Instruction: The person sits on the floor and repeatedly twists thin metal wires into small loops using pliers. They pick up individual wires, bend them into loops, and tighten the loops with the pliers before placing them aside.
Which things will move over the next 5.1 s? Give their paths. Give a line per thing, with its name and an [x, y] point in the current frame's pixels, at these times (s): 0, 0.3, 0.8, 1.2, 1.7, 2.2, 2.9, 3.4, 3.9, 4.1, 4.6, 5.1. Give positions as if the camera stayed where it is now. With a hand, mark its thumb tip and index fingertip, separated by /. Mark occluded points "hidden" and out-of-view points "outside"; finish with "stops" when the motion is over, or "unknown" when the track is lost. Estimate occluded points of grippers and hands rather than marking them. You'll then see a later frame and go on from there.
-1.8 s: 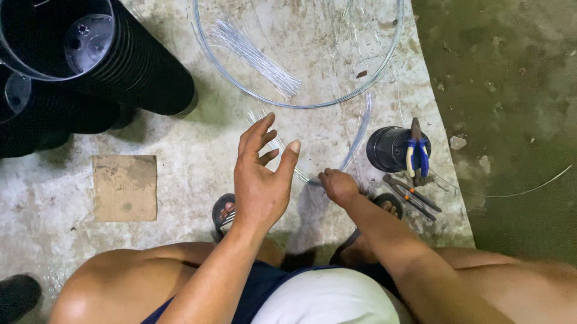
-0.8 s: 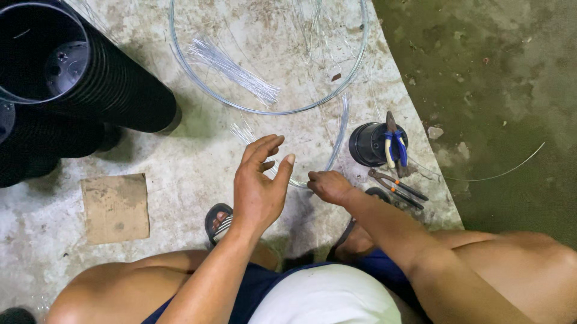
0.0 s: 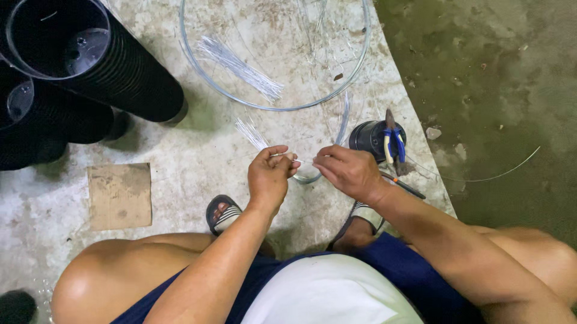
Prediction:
long thin bent silver wire: [307, 162] [307, 158] [311, 158] [333, 140] [396, 93] [322, 171] [324, 165] [325, 195] [305, 186] [305, 185] [284, 175] [322, 148]
left hand: [289, 156]/[285, 149] [292, 152]/[270, 135] [293, 149]/[272, 130] [280, 141]/[267, 119] [281, 143]/[236, 123] [211, 125]/[214, 112] [268, 133]/[281, 125] [209, 134]/[211, 118] [237, 123]/[247, 114] [235, 124]/[242, 113] [250, 123]/[256, 111] [312, 161]/[317, 148]
right hand: [317, 168]/[316, 162] [319, 164]/[317, 159] [320, 161]/[318, 156] [335, 132]/[338, 129] [395, 90]/[397, 98] [330, 171]/[338, 166] [365, 136]/[373, 125] [359, 142]/[356, 124] [328, 175]/[322, 157] [328, 175]/[321, 158] [309, 196]/[298, 184] [330, 150]/[332, 137]

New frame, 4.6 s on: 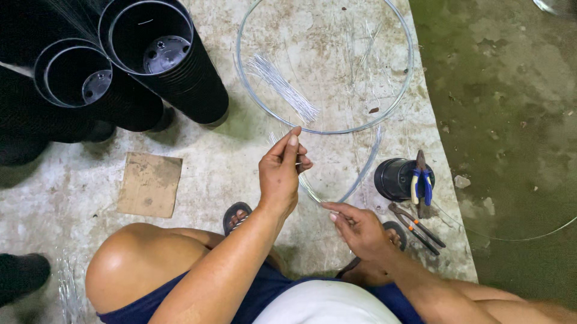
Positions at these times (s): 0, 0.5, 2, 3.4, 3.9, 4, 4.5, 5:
long thin bent silver wire: [314, 193] [359, 175] [321, 191] [335, 192] [335, 188] [339, 182] [347, 181] [346, 199]
left hand: [294, 139]/[300, 129] [348, 185]/[354, 174] [298, 140]/[306, 141] [237, 129]/[245, 140] [232, 127]/[241, 139] [236, 127]/[245, 138] [342, 185]/[338, 170] [361, 201]/[358, 194]
right hand: [333, 218]/[324, 205] [365, 177]/[369, 166] [327, 205]/[325, 202] [395, 216]/[406, 210] [401, 214]/[411, 210] [399, 212]/[405, 208] [378, 194]/[377, 193] [361, 203]/[359, 201]

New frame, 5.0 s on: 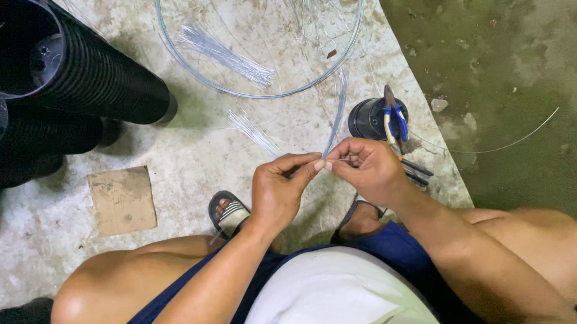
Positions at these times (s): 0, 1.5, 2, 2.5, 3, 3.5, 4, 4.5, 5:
long thin bent silver wire: [311, 166] [323, 177] [329, 174] [334, 175] [338, 176] [340, 183] [333, 174] [328, 167] [332, 165]
left hand: [322, 165]/[320, 157] [325, 172]/[320, 189] [324, 180]/[324, 176] [333, 183]/[329, 187] [338, 187]/[339, 191] [340, 194]/[347, 181] [337, 180]/[335, 186] [324, 172]/[320, 160] [326, 172]/[325, 153]
right hand: [329, 165]/[328, 163] [335, 188]/[332, 175] [344, 173]/[340, 177] [347, 183]/[347, 185] [353, 190]/[354, 176] [362, 183]/[361, 188] [349, 184]/[351, 181] [341, 171]/[342, 163] [348, 157]/[345, 163]

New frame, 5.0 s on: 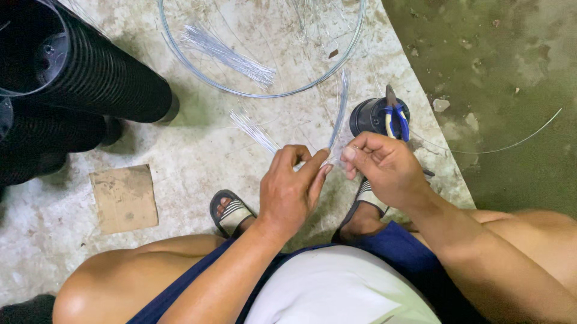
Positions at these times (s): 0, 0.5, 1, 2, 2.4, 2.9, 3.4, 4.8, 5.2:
long thin bent silver wire: [332, 163] [348, 166] [418, 138] [273, 119] [253, 103] [255, 106] [251, 105] [231, 121] [280, 145]
short straight silver wire: hidden hidden hidden hidden hidden hidden [271, 80] [351, 79] [351, 124]
left hand: [326, 170]/[325, 151] [333, 178]/[338, 170] [325, 183]/[332, 159] [272, 123]/[282, 117] [236, 116]/[257, 113] [252, 114]/[269, 118] [251, 116]/[267, 116] [236, 130]/[242, 113] [279, 148]/[294, 143]
right hand: [348, 155]/[345, 162] [430, 129]/[442, 148] [558, 80]/[557, 98] [305, 45]/[300, 57] [284, 86]/[286, 85] [282, 85]/[283, 78] [276, 82]/[277, 83] [352, 70]/[353, 72] [355, 118]/[352, 110]

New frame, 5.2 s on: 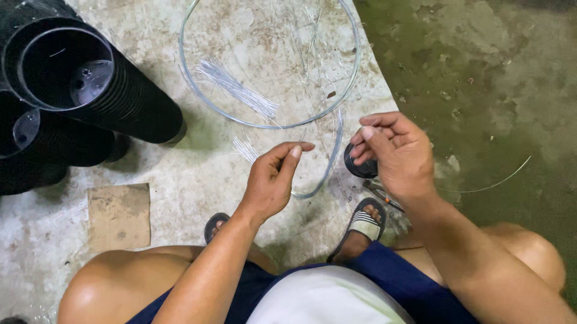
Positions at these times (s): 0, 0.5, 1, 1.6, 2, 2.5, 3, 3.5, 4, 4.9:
long thin bent silver wire: [298, 148] [317, 164] [326, 174] [328, 164] [330, 162] [330, 161] [329, 157] [320, 162] [319, 162] [316, 167]
short straight silver wire: [362, 135] [340, 161] [341, 170] [339, 151] [338, 151] [336, 154] [335, 151] [328, 152] [328, 153] [325, 157]
left hand: [299, 151]/[310, 149] [318, 166]/[328, 172] [321, 170]/[331, 185] [323, 170]/[336, 175] [323, 167]/[337, 172] [324, 167]/[339, 172] [321, 163]/[336, 168] [311, 166]/[323, 173] [311, 169]/[322, 178] [308, 176]/[322, 179]
right hand: [367, 130]/[364, 123] [350, 150]/[351, 134] [359, 136]/[354, 133] [394, 93]/[393, 95] [393, 91]/[401, 84] [387, 94]/[394, 87] [385, 97]/[392, 88] [382, 99]/[371, 95] [373, 109]/[376, 89] [371, 113]/[371, 100]

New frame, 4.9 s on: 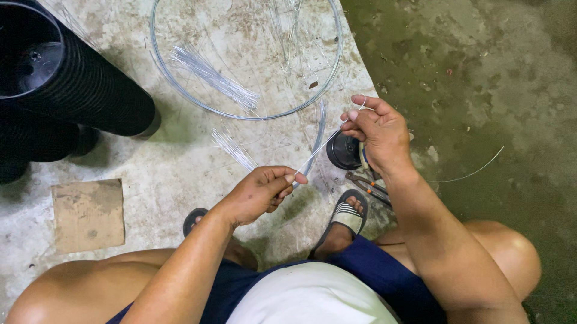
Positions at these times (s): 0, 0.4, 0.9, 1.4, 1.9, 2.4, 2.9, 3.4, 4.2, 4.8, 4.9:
short straight silver wire: [308, 160] [306, 161] [305, 162] [304, 164] [308, 170] [309, 171] [304, 166] [310, 176] [304, 172] [307, 172] [309, 175]
left hand: [291, 181]/[305, 183] [290, 181]/[306, 177] [309, 168]/[306, 154] [302, 172]/[303, 163] [307, 176]/[309, 171] [309, 178]/[310, 174] [301, 170]/[304, 168] [308, 185]/[310, 178] [300, 173]/[302, 169] [304, 177]/[306, 170] [306, 182]/[308, 176]
right hand: [354, 113]/[355, 100] [351, 118]/[352, 102] [318, 156]/[321, 139] [325, 157]/[320, 149] [335, 164]/[326, 163] [330, 168]/[328, 165] [317, 176]/[316, 169] [320, 178]/[318, 172] [316, 181]/[313, 178] [318, 184]/[316, 178] [321, 181]/[321, 176]

